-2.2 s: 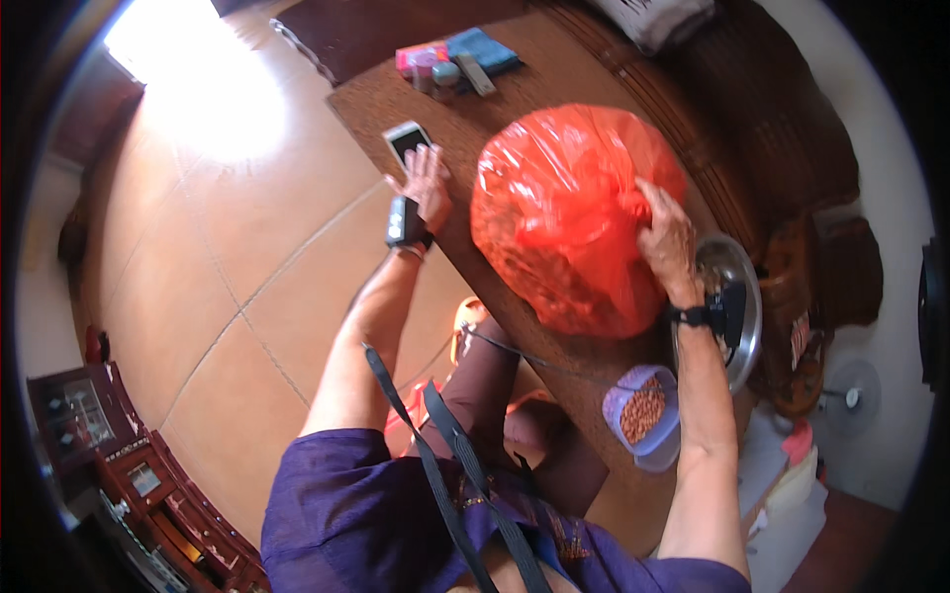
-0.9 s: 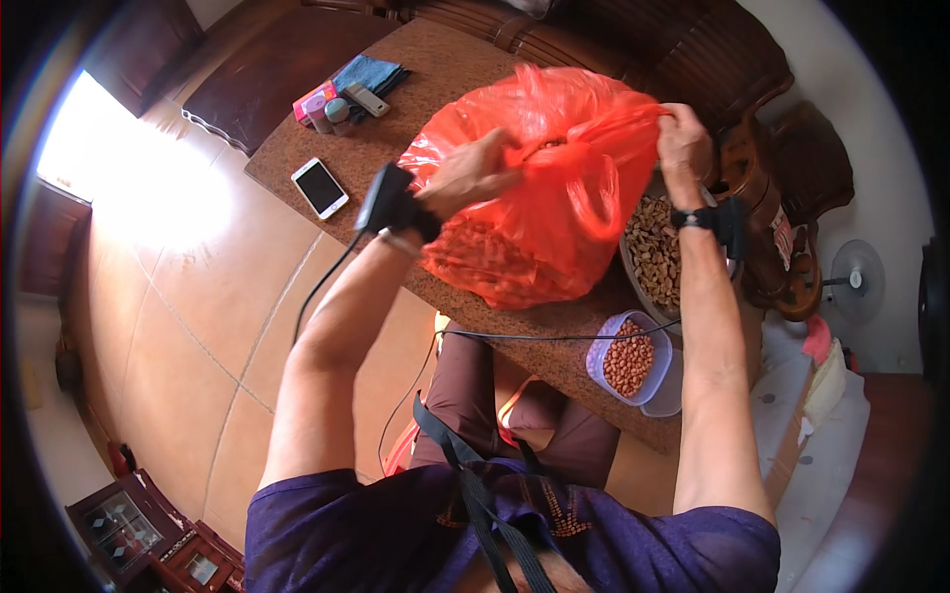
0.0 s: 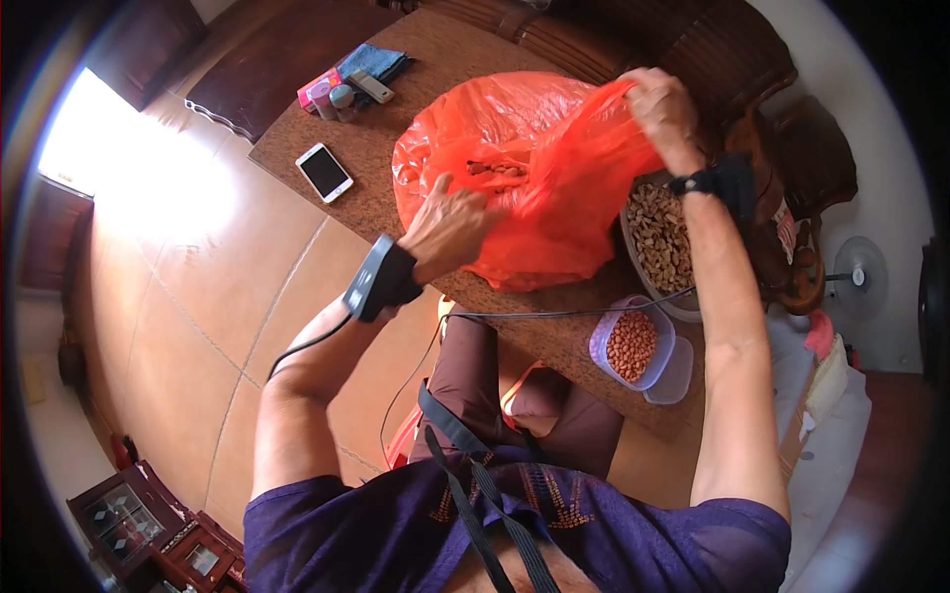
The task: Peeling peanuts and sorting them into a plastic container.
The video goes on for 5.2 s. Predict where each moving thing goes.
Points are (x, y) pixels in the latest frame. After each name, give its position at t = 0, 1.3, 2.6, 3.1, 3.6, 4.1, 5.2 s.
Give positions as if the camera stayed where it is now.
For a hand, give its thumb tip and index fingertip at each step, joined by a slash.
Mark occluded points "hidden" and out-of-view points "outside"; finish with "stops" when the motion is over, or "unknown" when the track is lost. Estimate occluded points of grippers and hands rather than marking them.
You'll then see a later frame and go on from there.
red plastic bag of peanuts: (517, 181) (499, 198) (498, 183) (499, 172) (486, 170) stops
red plastic stool: (405, 437) (405, 437) (405, 437) (405, 437) (457, 425) (487, 417) (489, 379)
left hand: (472, 229)/(486, 203) (409, 88)/(410, 82) (364, 63)/(385, 61) (497, 258)/(514, 226) (527, 404)/(518, 397) (494, 422)/(486, 416) (493, 383)/(489, 376)
right hand: (631, 81)/(624, 76) (567, 323)/(578, 321) (662, 110)/(657, 111) (592, 224)/(592, 218) (652, 407)/(649, 395) (639, 411)/(642, 402) (640, 376)/(646, 367)

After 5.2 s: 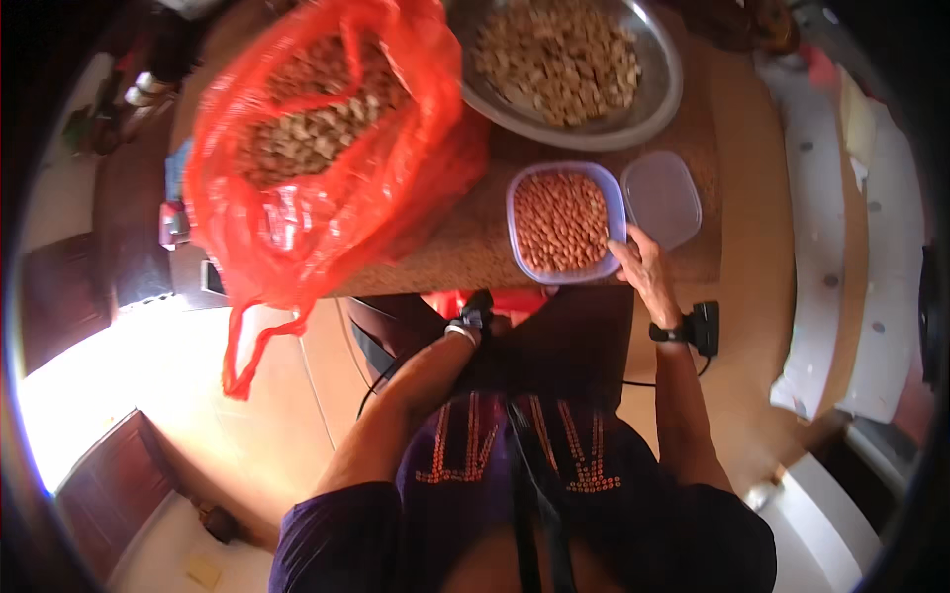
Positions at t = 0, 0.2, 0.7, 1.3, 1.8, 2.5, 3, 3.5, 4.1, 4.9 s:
red plastic bag of peanuts: (327, 148) (327, 148) (310, 146) (310, 154) (317, 178) stops
peanut pod: hidden hidden hidden hidden (351, 153) (554, 183) (557, 206) (558, 200) (592, 200) hidden
left hand: (495, 311)/(489, 305) (490, 305)/(484, 297) (401, 195)/(377, 167) (401, 232)/(381, 203) (346, 181)/(327, 154) (541, 189)/(551, 177) (551, 211)/(551, 199) (552, 203)/(551, 198) (541, 191)/(553, 199) (445, 170)/(440, 143)
right hand: (618, 233)/(623, 214) (588, 161)/(597, 131) (552, 143)/(557, 142) (324, 127)/(309, 122) (361, 149)/(361, 139) (567, 190)/(558, 167) (562, 208)/(559, 194) (567, 207)/(555, 199) (598, 206)/(584, 191) (424, 100)/(421, 96)

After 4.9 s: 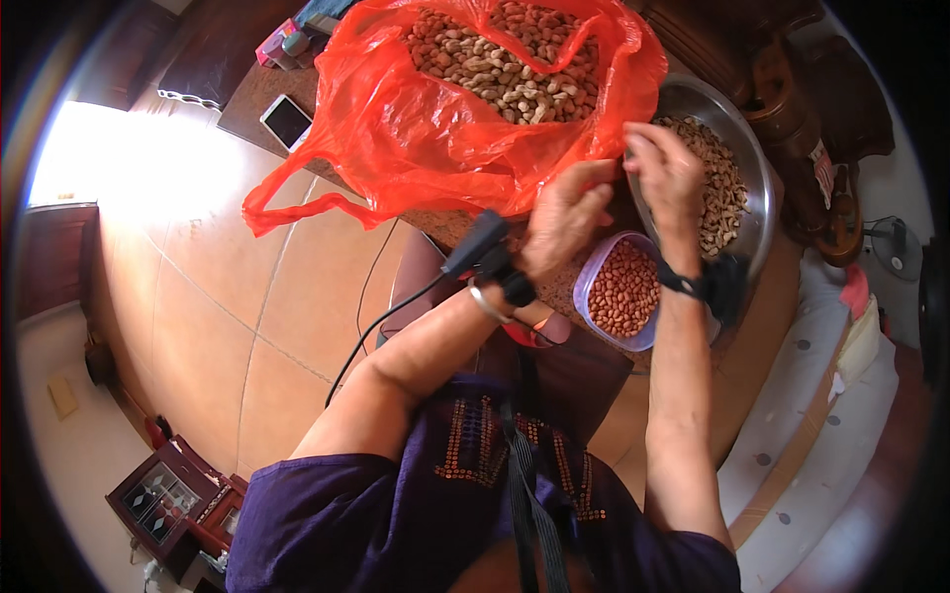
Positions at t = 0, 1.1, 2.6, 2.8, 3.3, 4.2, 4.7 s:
peanut pod: hidden (666, 281) (646, 278) (653, 291) (665, 285) hidden hidden
left hand: (610, 187)/(612, 166) (658, 277)/(664, 274) (636, 262)/(640, 274) (638, 260)/(643, 273) (649, 264)/(649, 277) (549, 218)/(546, 202) (572, 137)/(568, 114)
right hand: (640, 132)/(633, 125) (669, 286)/(671, 273) (659, 289)/(653, 277) (666, 302)/(664, 290) (672, 289)/(668, 279) (566, 92)/(566, 82) (606, 118)/(593, 114)

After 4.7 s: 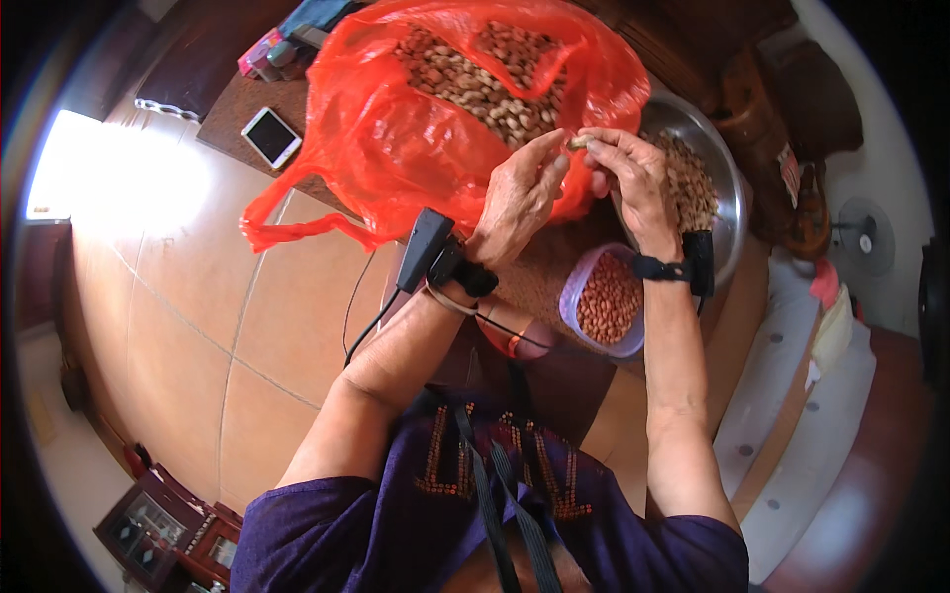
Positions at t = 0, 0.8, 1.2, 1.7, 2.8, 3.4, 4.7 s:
peanut pod: (579, 142) (642, 282) (637, 280) (634, 308) hidden hidden hidden
peanut pod: hidden hidden hidden hidden (545, 140) (596, 209) (629, 283)
left hand: (563, 155)/(558, 133) (635, 292)/(640, 281) (635, 270)/(637, 282) (623, 262)/(622, 277) (523, 217)/(524, 202) (587, 203)/(589, 207) (624, 283)/(622, 281)
right hand: (595, 137)/(582, 132) (655, 292)/(643, 281) (649, 293)/(640, 281) (642, 302)/(642, 290) (548, 134)/(548, 132) (601, 214)/(605, 200) (637, 292)/(636, 281)

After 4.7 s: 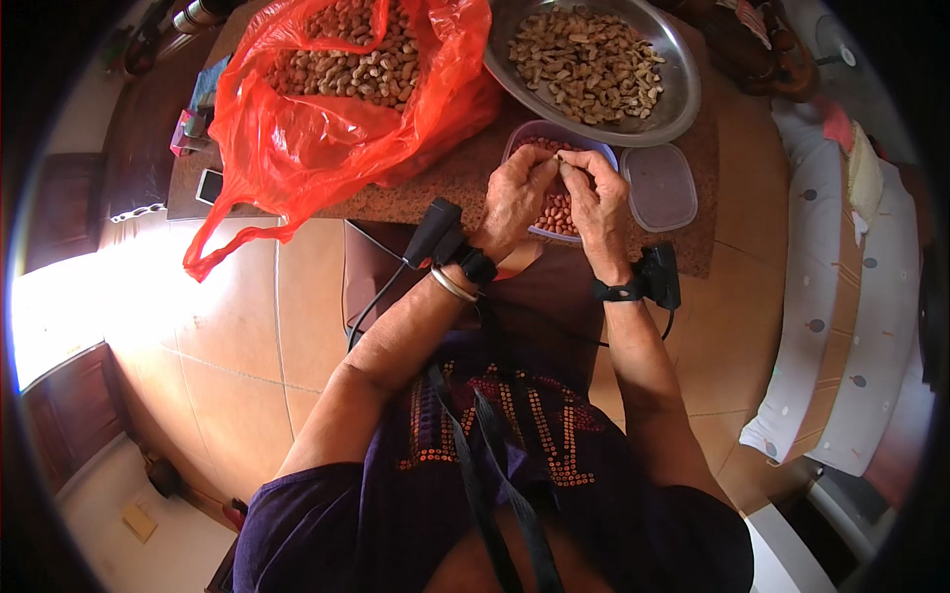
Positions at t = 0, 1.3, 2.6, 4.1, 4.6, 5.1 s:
peanut pod: hidden hidden (509, 123) (563, 168) (551, 148) hidden
left hand: (553, 160)/(555, 160) (412, 119)/(412, 90) (493, 122)/(513, 120) (528, 139)/(545, 148) (534, 138)/(550, 152) (433, 123)/(421, 95)
right hand: (565, 161)/(562, 152) (568, 44)/(569, 32) (517, 125)/(512, 111) (583, 162)/(571, 157) (566, 147)/(562, 140) (566, 40)/(573, 21)

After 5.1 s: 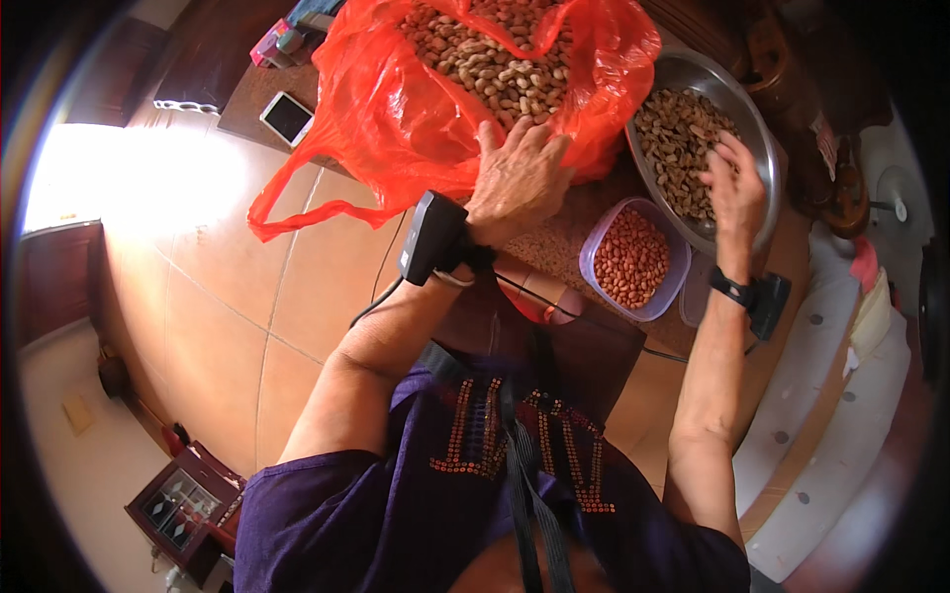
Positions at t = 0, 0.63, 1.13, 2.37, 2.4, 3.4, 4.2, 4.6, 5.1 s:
peanut pod: hidden (531, 111) (649, 210) (646, 244) (648, 247) hidden hidden hidden hidden
peanut pod: hidden hidden hidden hidden hidden hidden hidden (650, 223) (652, 248)
left hand: (567, 165)/(566, 131) (510, 140)/(512, 112) (643, 214)/(651, 198) (639, 226)/(645, 237) (640, 227)/(646, 238) (548, 154)/(550, 123) (559, 144)/(560, 118) (642, 226)/(646, 219) (647, 249)/(645, 243)
right hand: (709, 147)/(718, 130) (542, 110)/(542, 106) (659, 212)/(656, 198) (663, 254)/(660, 241) (664, 255)/(661, 242) (701, 150)/(703, 136) (587, 133)/(579, 123) (657, 225)/(654, 215) (658, 256)/(653, 243)

